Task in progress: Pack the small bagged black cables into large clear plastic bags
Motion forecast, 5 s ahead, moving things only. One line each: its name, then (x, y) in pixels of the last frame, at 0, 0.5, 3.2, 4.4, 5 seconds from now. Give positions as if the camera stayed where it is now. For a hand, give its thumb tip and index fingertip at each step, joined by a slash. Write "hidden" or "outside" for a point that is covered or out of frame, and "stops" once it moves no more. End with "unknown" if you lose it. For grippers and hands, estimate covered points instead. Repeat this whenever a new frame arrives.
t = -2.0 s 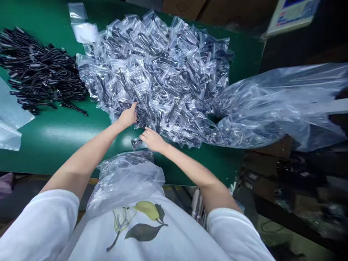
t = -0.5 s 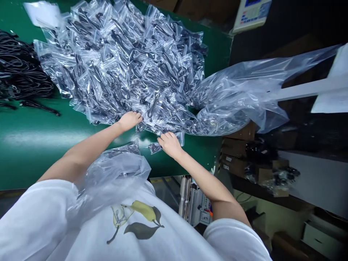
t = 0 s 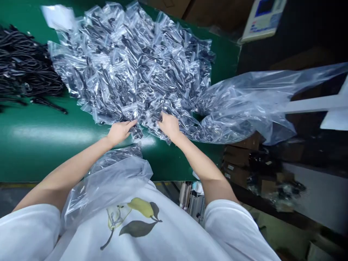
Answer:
bunch of small bagged black cables: (148, 129) (140, 125) hidden hidden hidden
left hand: (127, 132)/(135, 123) (126, 130)/(130, 120) outside/(75, 260) (96, 113)/(99, 118) (101, 131)/(99, 126)
right hand: (159, 121)/(159, 115) (150, 129)/(154, 118) (119, 176)/(119, 171) (141, 121)/(134, 117) (127, 108)/(130, 106)

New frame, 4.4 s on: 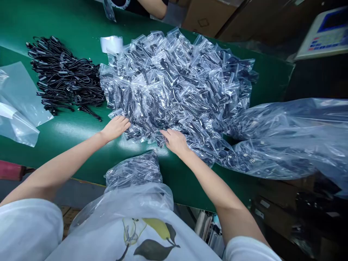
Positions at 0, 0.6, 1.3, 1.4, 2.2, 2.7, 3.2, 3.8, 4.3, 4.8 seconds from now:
large clear plastic bag: (133, 185) (133, 185) (133, 185) (133, 185) (133, 185) (133, 185) (132, 183) (135, 185) (126, 202) (127, 189)
bunch of small bagged black cables: (142, 130) (145, 128) (126, 150) (118, 149) (124, 151) (101, 168) outside (121, 182) hidden hidden
left hand: (126, 125)/(128, 129) (127, 141)/(126, 136) (117, 157)/(119, 149) (113, 154)/(113, 150) (113, 154)/(113, 150) (82, 193)/(112, 160) (93, 255)/(107, 231) outside (114, 168)/(123, 158) (137, 132)/(142, 128)
right hand: (166, 137)/(160, 132) (156, 124)/(158, 122) (141, 143)/(136, 141) (131, 138)/(125, 138) (123, 157)/(128, 150) (90, 191)/(105, 162) outside (112, 180)/(113, 177) outside/(123, 249) (148, 127)/(143, 130)

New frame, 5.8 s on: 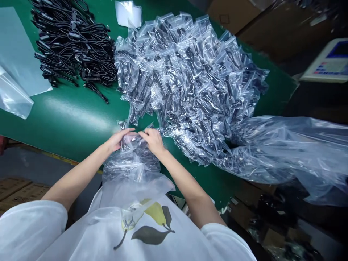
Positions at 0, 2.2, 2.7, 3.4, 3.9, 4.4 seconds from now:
large clear plastic bag: (132, 174) (130, 179) (133, 169) (125, 178) (126, 172) (126, 172)
bunch of small bagged black cables: (134, 140) hidden (136, 170) hidden hidden hidden
left hand: (132, 130)/(134, 132) (111, 248)/(117, 234) outside/(122, 255) outside/(78, 255) (142, 125)/(149, 120) (160, 127)/(159, 129)

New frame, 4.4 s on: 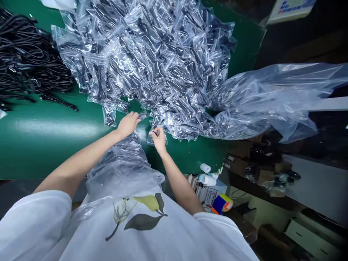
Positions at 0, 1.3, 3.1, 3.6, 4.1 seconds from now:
large clear plastic bag: (121, 170) (121, 170) (108, 185) (116, 173) (118, 172)
bunch of small bagged black cables: (147, 125) (105, 128) (147, 223) (108, 168) hidden
left hand: (139, 119)/(139, 121) (106, 140)/(104, 137) (79, 228)/(88, 216) outside/(99, 252) (80, 129)/(73, 111)
right hand: (151, 133)/(152, 129) (120, 108)/(116, 110) (123, 202)/(121, 200) (103, 172)/(102, 167) unknown

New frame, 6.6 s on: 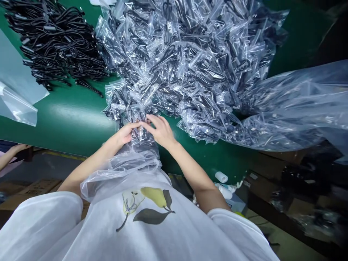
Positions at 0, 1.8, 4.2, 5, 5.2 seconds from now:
bunch of small bagged black cables: (139, 130) (119, 111) (136, 157) hidden hidden
left hand: (144, 122)/(148, 124) (123, 122)/(125, 118) (106, 217)/(108, 211) (60, 203)/(78, 201) (106, 135)/(111, 131)

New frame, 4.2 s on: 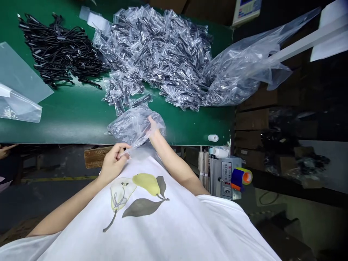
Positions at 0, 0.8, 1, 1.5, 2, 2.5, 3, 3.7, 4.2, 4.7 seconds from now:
large clear plastic bag: (136, 129) (142, 137) stops
bunch of small bagged black cables: (126, 98) (126, 98) (126, 98) (126, 99) (123, 103) (122, 105) (120, 106) (116, 105) (116, 94) (122, 101)
left hand: (129, 153)/(130, 146) (94, 125)/(105, 132) (113, 106)/(116, 106) (120, 105)/(118, 105) (114, 110)/(119, 114) (110, 114)/(105, 110) (95, 116)/(98, 112) (106, 120)/(109, 116) (119, 97)/(119, 98) (121, 102)/(122, 101)
right hand: (148, 112)/(145, 118) (168, 137)/(167, 143) (149, 98)/(148, 102) (152, 99)/(149, 100) (130, 98)/(128, 101) (141, 103)/(139, 106) (124, 98)/(127, 104) (121, 104)/(121, 103) (119, 98)/(118, 98) (123, 104)/(123, 102)

